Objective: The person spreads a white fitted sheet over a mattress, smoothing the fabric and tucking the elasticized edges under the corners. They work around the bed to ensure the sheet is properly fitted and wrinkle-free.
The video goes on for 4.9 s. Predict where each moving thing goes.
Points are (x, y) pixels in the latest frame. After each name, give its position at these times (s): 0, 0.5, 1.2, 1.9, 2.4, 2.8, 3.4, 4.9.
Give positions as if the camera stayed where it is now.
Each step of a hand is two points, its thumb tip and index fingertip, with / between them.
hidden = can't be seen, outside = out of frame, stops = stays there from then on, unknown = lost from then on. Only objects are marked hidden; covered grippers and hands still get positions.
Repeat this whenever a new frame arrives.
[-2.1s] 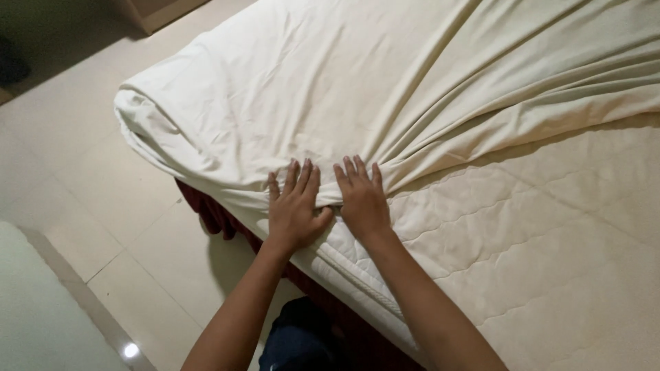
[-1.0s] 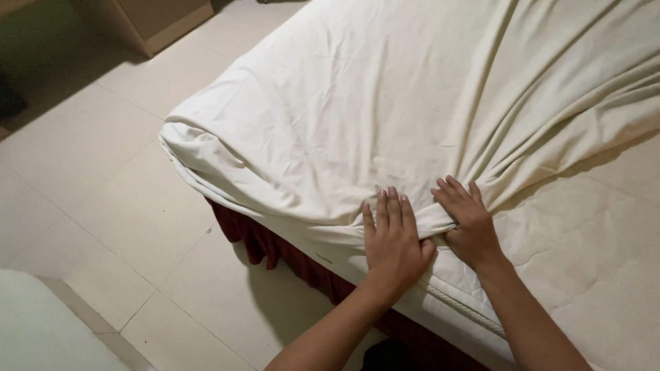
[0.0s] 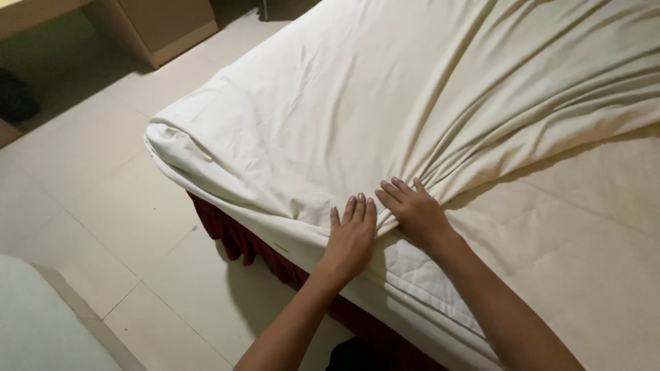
white fitted sheet: (402, 108) (421, 121) (426, 124) (420, 115) (413, 115) (418, 114) (423, 112) (410, 126)
left hand: (365, 228)/(368, 200) (366, 246)/(371, 217) (409, 262)/(400, 205) (385, 216)/(393, 188) (391, 226)/(402, 190) (400, 229)/(399, 199) (403, 250)/(406, 219) (422, 244)/(417, 213)
right hand: (396, 212)/(379, 192) (410, 236)/(397, 216) (410, 251)/(406, 214) (432, 207)/(422, 174) (420, 220)/(411, 193) (433, 221)/(420, 195) (445, 255)/(428, 229) (434, 224)/(423, 208)

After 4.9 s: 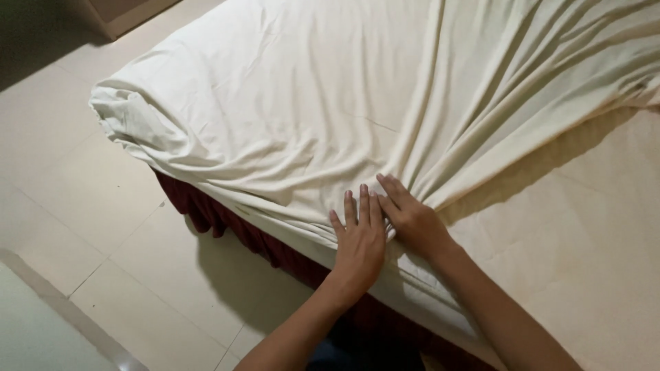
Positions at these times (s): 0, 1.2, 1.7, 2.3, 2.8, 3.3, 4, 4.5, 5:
white fitted sheet: (361, 103) (366, 103) (365, 116) (370, 122) (368, 126) (358, 120) (340, 117) (330, 120) (333, 123)
left hand: (379, 228)/(372, 196) (445, 266)/(432, 201) (428, 259)/(428, 222) (432, 287)/(434, 248) (461, 281)/(461, 231) (448, 270)/(444, 227) (443, 270)/(432, 224) (420, 272)/(415, 226) (418, 266)/(416, 224)
right hand: (390, 207)/(378, 190) (443, 256)/(441, 216) (463, 233)/(448, 211) (483, 282)/(457, 245) (486, 278)/(468, 236) (480, 264)/(460, 213) (450, 254)/(450, 216) (430, 247)/(437, 213) (433, 249)/(440, 214)

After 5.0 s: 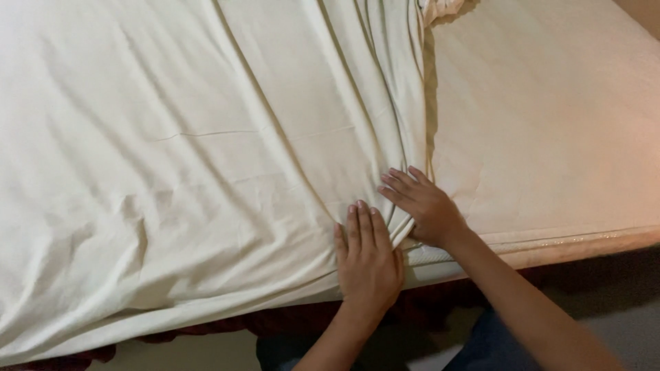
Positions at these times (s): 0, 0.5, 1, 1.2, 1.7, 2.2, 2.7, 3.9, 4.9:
white fitted sheet: (211, 155) (275, 154) (307, 147) (333, 141) (366, 136) (369, 139) (331, 151) (324, 147) (307, 146)
left hand: (397, 244)/(372, 209) (433, 228)/(402, 192) (415, 234)/(399, 200) (416, 242)/(407, 210) (465, 223)/(449, 179) (463, 200)/(459, 171) (466, 221)/(448, 199) (468, 204)/(452, 174) (479, 214)/(469, 178)
right hand: (392, 219)/(380, 185) (422, 211)/(407, 182) (430, 159)/(421, 144) (462, 151)/(455, 135) (480, 179)/(470, 161) (475, 181)/(466, 159) (484, 189)/(463, 169) (475, 178)/(461, 157) (493, 208)/(475, 184)

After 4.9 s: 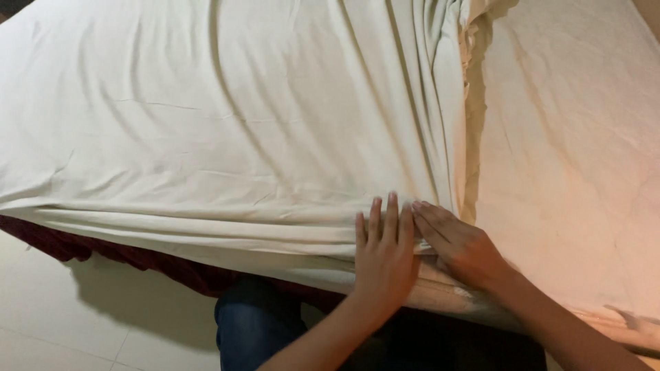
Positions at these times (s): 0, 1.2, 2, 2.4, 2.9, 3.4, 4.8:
white fitted sheet: (242, 129) (198, 77) (193, 69) (205, 73) (208, 83) (230, 96) (339, 103)
left hand: (410, 244)/(406, 203) (315, 232)/(317, 195) (309, 203)/(317, 171) (303, 215)/(310, 182) (332, 175)/(345, 151) (354, 186)/(362, 148) (432, 222)/(455, 197)
right hand: (432, 243)/(415, 211) (375, 237)/(348, 190) (333, 160)/(322, 137) (356, 207)/(340, 168) (368, 189)/(389, 153) (382, 181)/(409, 141) (499, 252)/(513, 254)

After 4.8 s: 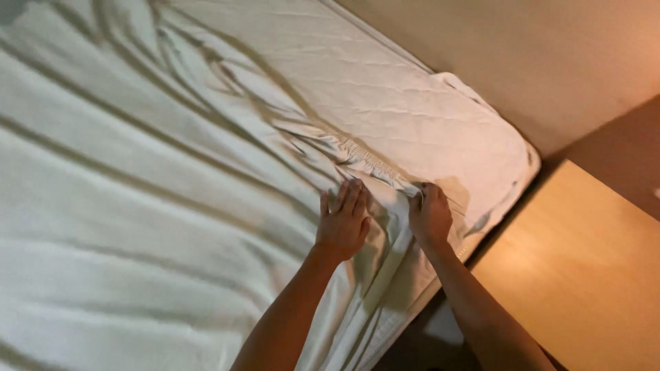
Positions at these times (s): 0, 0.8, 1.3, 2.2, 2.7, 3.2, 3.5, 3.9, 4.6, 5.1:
white fitted sheet: (191, 211) (265, 149) (278, 140) (326, 109) (329, 105) (329, 102) (325, 106) (330, 103) (324, 126) (335, 112)
left hand: (367, 221)/(362, 191) (388, 188)/(394, 165) (399, 157)/(412, 132) (443, 123)/(456, 97) (453, 113)/(459, 89) (448, 115)/(459, 94) (448, 114)/(461, 94) (453, 102)/(463, 80) (463, 78)/(465, 58) (455, 85)/(466, 61)
right hand: (417, 197)/(423, 190) (395, 179)/(406, 159) (404, 155)/(426, 141) (447, 118)/(466, 107) (453, 107)/(462, 99) (440, 110)/(448, 100) (445, 107)/(457, 102) (455, 100)/(474, 91) (468, 75)/(464, 86) (454, 86)/(465, 72)

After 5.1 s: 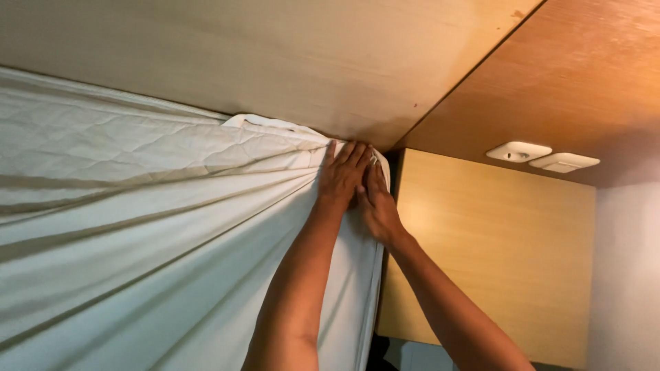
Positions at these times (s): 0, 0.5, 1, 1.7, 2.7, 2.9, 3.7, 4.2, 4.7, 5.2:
white fitted sheet: (191, 263) (183, 255) (181, 255) (192, 265) (186, 265) (188, 259) (191, 271) (187, 274) (184, 284) (173, 332)
left hand: (363, 177)/(370, 143) (365, 180)/(368, 149) (367, 179)/(369, 148) (375, 179)/(377, 149) (375, 186)/(382, 159) (365, 195)/(367, 166) (366, 196)/(364, 159) (368, 195)/(357, 154) (363, 190)/(363, 152) (295, 260)/(293, 229)
right hand: (360, 189)/(371, 162) (369, 172)/(385, 150) (377, 171)/(389, 150) (383, 185)/(396, 154) (377, 184)/(386, 162) (380, 181)/(393, 160) (387, 182)/(403, 164) (382, 178)/(396, 160) (363, 211)/(354, 178) (358, 242)/(374, 209)

